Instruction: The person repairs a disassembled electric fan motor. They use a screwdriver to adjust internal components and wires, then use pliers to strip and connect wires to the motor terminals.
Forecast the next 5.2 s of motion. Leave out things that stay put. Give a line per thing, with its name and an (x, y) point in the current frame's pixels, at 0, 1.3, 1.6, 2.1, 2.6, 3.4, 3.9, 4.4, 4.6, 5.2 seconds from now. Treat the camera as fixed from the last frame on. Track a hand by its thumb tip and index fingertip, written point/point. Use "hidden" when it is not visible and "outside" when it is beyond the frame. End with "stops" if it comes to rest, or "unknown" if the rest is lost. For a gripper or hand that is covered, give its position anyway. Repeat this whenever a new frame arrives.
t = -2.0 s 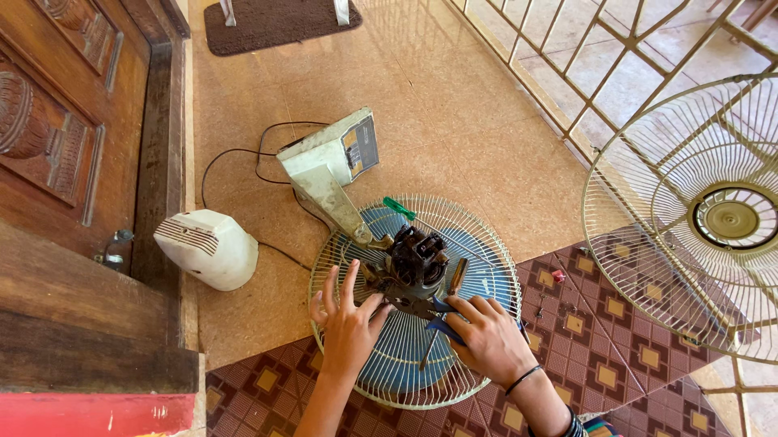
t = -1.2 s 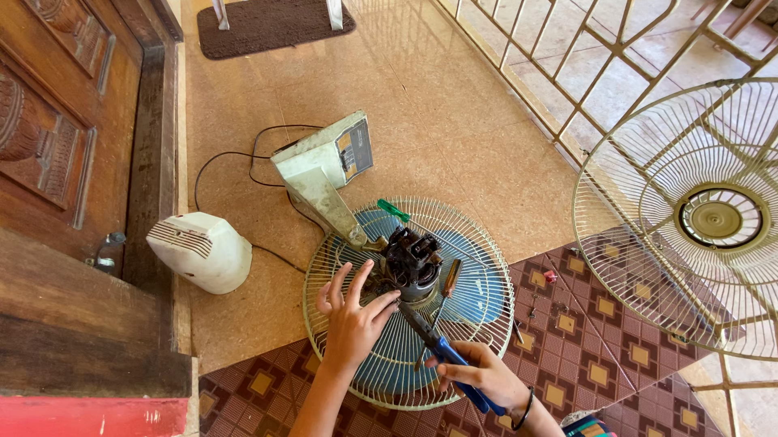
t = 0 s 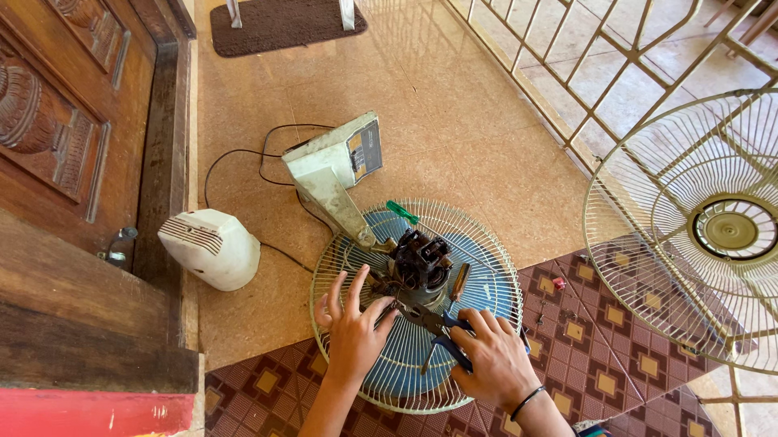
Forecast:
blue-handled pliers: (442, 328) (441, 343) (445, 335) (440, 338) (439, 333) (437, 340) (437, 335) (433, 336) (430, 334) (441, 337)
left hand: (398, 313)/(388, 302) (416, 351)/(406, 354) (435, 337)/(467, 320) (448, 313)/(447, 318) (446, 315)/(436, 309) (452, 323)/(463, 335) (452, 328)/(457, 329) (449, 323)/(460, 323) (444, 322)/(458, 324) (460, 332)/(466, 330)
right hand: (458, 370)/(452, 331) (451, 353)/(443, 343) (459, 332)/(445, 344) (476, 331)/(471, 329) (463, 389)/(466, 350) (460, 403)/(469, 330) (474, 399)/(454, 384) (447, 409)/(471, 352) (442, 417)/(473, 356) (477, 394)/(456, 391)

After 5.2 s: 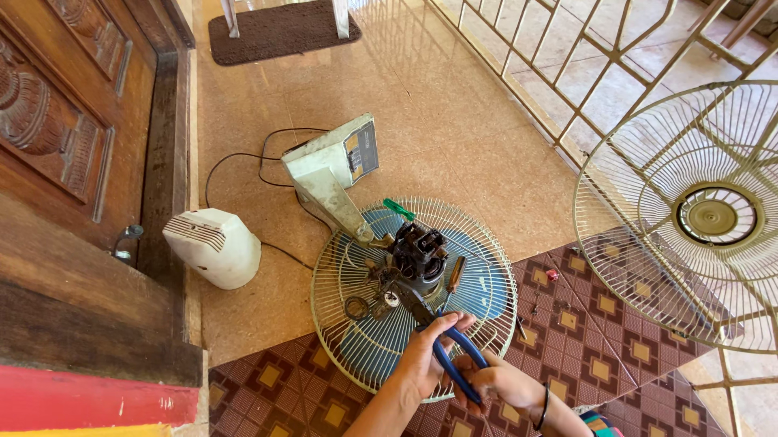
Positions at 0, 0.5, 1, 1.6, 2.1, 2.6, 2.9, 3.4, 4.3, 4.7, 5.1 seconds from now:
blue-handled pliers: (435, 328) (438, 324) (465, 327) (439, 337) (434, 326) (439, 317) (434, 326) (430, 329) (433, 334) (435, 334) (431, 327)
left hand: (453, 322)/(459, 321) (441, 321)/(459, 323) (424, 326)/(412, 318) (390, 301)/(378, 291) (386, 300)/(381, 298) (384, 299)/(381, 295) (385, 297)/(383, 295) (382, 298)/(382, 296) (432, 335)/(456, 329) (444, 326)/(456, 327) (440, 314)/(449, 309)
right hand: (471, 382)/(451, 381) (459, 382)/(467, 328) (482, 382)/(463, 357) (466, 377)/(452, 358) (464, 363)/(447, 339) (466, 367)/(445, 339) (461, 369)/(447, 349) (457, 367)/(448, 351) (454, 364)/(439, 365) (456, 345)/(450, 369) (456, 389)/(468, 322)

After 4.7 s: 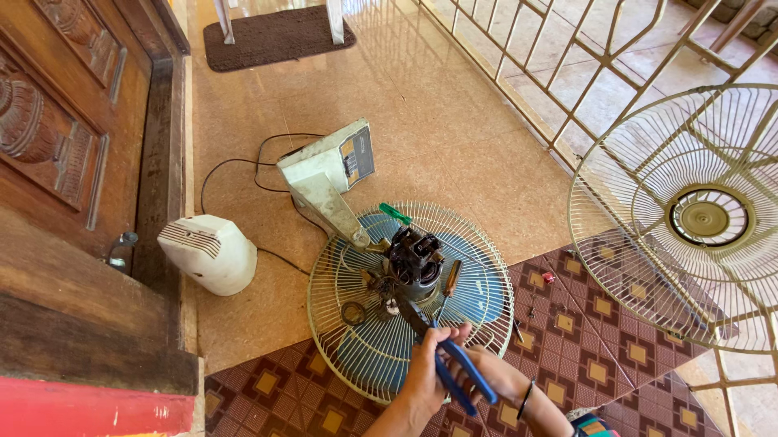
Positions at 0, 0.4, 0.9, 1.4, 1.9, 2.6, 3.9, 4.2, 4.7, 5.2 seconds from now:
blue-handled pliers: (435, 337) (431, 330) (436, 334) (432, 329) (439, 325) (438, 333) (468, 309) (474, 310) (473, 317) (480, 327)
left hand: (445, 330)/(456, 331) (440, 318)/(450, 313) (453, 335)/(457, 326) (451, 323)/(459, 326) (442, 328)/(453, 341) (449, 323)/(472, 332) (424, 331)/(409, 332) (397, 303)/(380, 293) (390, 300)/(380, 298) (392, 301)/(379, 300)
right hand: (457, 349)/(451, 374) (456, 393)/(468, 327) (477, 370)/(459, 373) (449, 406)/(477, 332) (480, 378)/(472, 378) (477, 366)/(471, 402) (504, 343)/(490, 353) (513, 347)/(491, 347) (522, 349)/(498, 362) (484, 393)/(480, 383)

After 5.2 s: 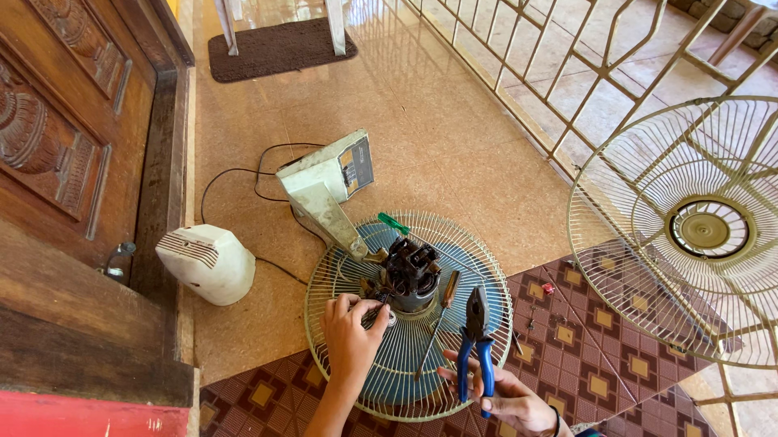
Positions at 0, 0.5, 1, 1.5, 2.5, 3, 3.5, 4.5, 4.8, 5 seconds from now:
blue-handled pliers: (477, 335) (477, 364) (462, 373) (447, 357) (437, 366) (444, 352) (466, 329) (487, 297) (485, 288) (473, 295)
left hand: (388, 310)/(375, 309) (383, 308)/(371, 307) (444, 374)/(449, 342) (435, 340)/(437, 319) (398, 319)/(403, 318) (319, 320)/(312, 319) (254, 358)/(254, 346) (352, 310)/(346, 290) (352, 319)/(328, 314) (358, 342)/(344, 323)
right hand: (481, 403)/(477, 392) (477, 416)/(479, 411) (470, 415)/(472, 409) (473, 408)/(446, 384) (482, 417)/(458, 400) (485, 413)/(455, 382) (504, 389)/(503, 385) (511, 349)/(514, 349) (505, 335)/(507, 331) (493, 330)/(492, 331)

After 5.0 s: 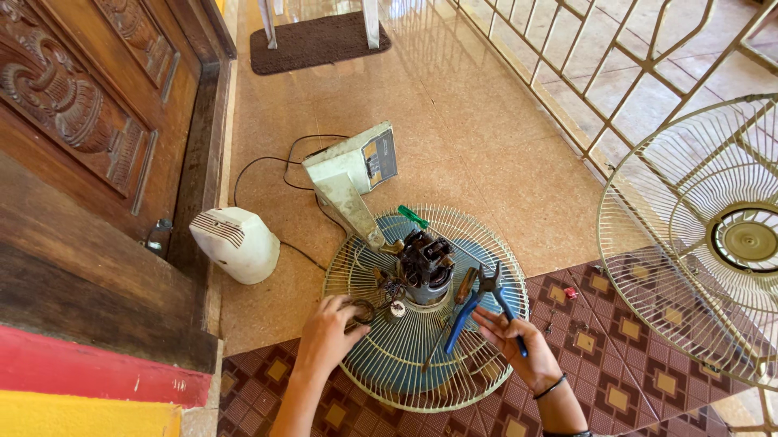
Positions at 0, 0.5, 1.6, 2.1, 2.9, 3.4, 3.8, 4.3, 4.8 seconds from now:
roll of black electrical tape: (361, 312) (358, 314) (458, 328) (452, 331) (434, 327) (427, 350) (444, 337) (438, 336) (435, 336)
left hand: (369, 331)/(358, 311) (367, 317)/(359, 313) (454, 351)/(452, 327) (449, 358)/(445, 330) (421, 342)/(426, 331) (408, 340)/(415, 347) (436, 345)/(440, 319) (422, 333)/(433, 311) (421, 330)/(432, 313)
right hand: (505, 330)/(504, 330) (465, 319)/(485, 318) (452, 354)/(470, 322) (461, 352)/(476, 340) (483, 348)/(477, 354) (438, 369)/(442, 336) (446, 359)/(458, 329) (455, 362)/(463, 343) (455, 356)/(457, 337)

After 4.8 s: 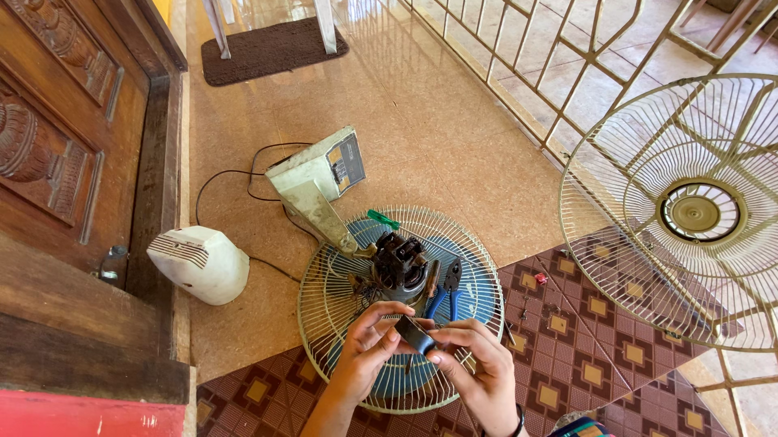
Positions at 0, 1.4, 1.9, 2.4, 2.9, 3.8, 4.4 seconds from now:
roll of black electrical tape: (413, 335) (435, 328) (420, 320) (425, 323) (442, 342) (436, 332) (427, 319)
left hand: (400, 331)/(409, 312) (425, 328)/(430, 302) (402, 310)/(402, 292) (406, 317)/(405, 299) (429, 346)/(444, 336) (424, 335)/(435, 323) (403, 314)/(420, 302)
right hand: (434, 353)/(435, 334) (447, 336)/(437, 319) (436, 341)/(426, 328) (442, 346)/(431, 323) (460, 351)/(444, 347) (452, 338)/(441, 332) (440, 343)/(436, 324)

